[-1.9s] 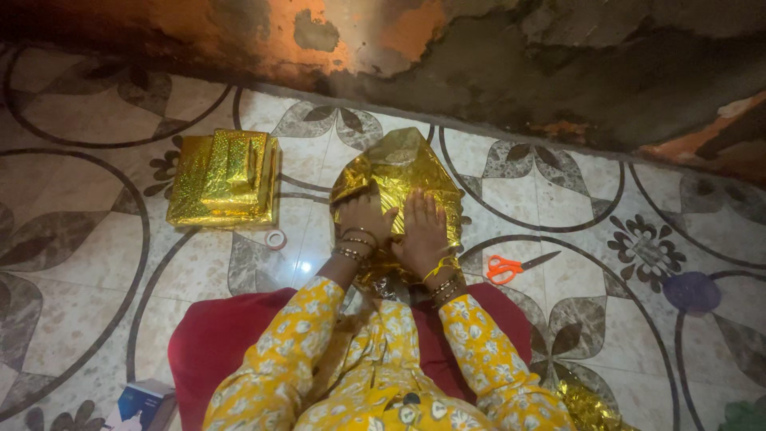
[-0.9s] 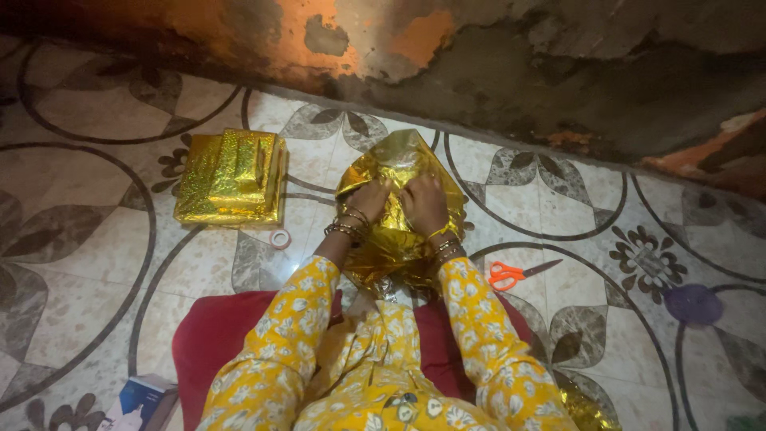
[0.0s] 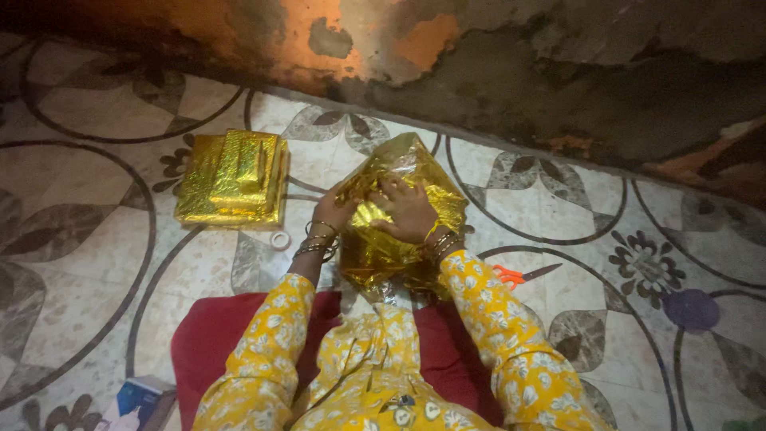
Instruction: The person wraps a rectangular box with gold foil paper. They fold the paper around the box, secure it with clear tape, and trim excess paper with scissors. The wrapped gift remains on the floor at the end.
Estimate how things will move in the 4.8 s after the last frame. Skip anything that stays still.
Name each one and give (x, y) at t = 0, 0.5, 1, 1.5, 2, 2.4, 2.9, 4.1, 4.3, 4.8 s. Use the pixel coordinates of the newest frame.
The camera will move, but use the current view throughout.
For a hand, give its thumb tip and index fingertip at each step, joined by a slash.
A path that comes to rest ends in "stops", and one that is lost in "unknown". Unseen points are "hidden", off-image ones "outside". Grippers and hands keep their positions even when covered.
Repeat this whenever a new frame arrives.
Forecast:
left hand: (359, 200)/(350, 182) (370, 173)/(375, 163) (428, 236)/(433, 212) (349, 194)/(346, 186) (386, 197)/(390, 184) (402, 209)/(401, 187) (355, 202)/(353, 183) (404, 223)/(405, 211) (360, 212)/(342, 186) (341, 189)/(328, 173)
right hand: (373, 225)/(372, 193) (373, 228)/(373, 206) (386, 227)/(389, 203) (372, 232)/(364, 198) (378, 233)/(381, 215) (375, 231)/(369, 203) (366, 231)/(363, 200) (395, 196)/(386, 174) (394, 188)/(398, 158) (393, 193)/(402, 158)

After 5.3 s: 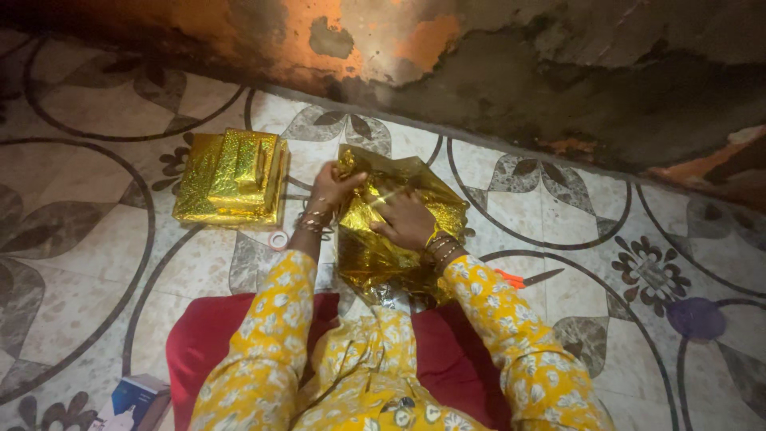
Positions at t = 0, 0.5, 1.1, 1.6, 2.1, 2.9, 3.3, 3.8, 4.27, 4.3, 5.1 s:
left hand: (360, 179)/(343, 172) (355, 206)/(350, 190) (363, 180)/(367, 183) (362, 200)/(343, 167) (369, 204)/(363, 180) (392, 220)/(389, 194) (399, 222)/(394, 197) (400, 221)/(396, 192) (398, 223)/(398, 193) (397, 223)/(398, 193) (421, 239)/(426, 205)
right hand: (372, 226)/(369, 197) (380, 227)/(369, 199) (367, 241)/(362, 204) (370, 241)/(367, 209) (366, 241)/(370, 215) (394, 215)/(396, 214) (412, 206)/(405, 202) (524, 229)/(534, 208) (399, 253)/(428, 205) (397, 254)/(423, 205) (429, 229)/(448, 189)

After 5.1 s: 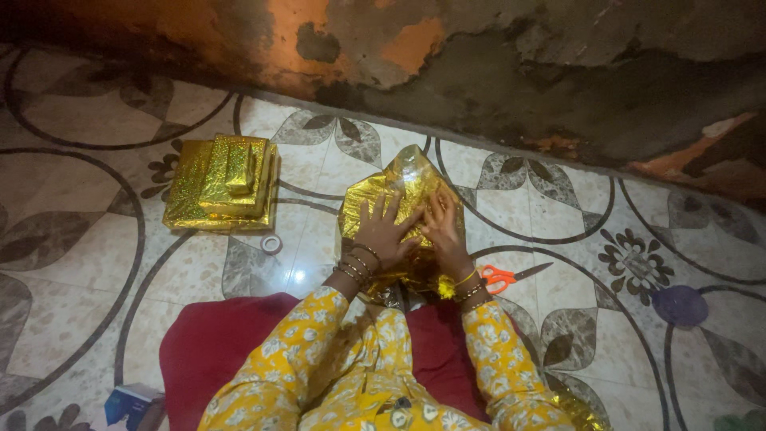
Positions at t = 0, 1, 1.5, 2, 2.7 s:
left hand: (418, 241)/(421, 207) (422, 242)/(418, 207) (424, 242)/(419, 207) (425, 244)/(420, 208) (414, 231)/(397, 183)
right hand: (425, 230)/(443, 190) (415, 144)/(415, 141) (453, 160)/(454, 145) (457, 152)/(457, 151) (401, 226)/(406, 186)

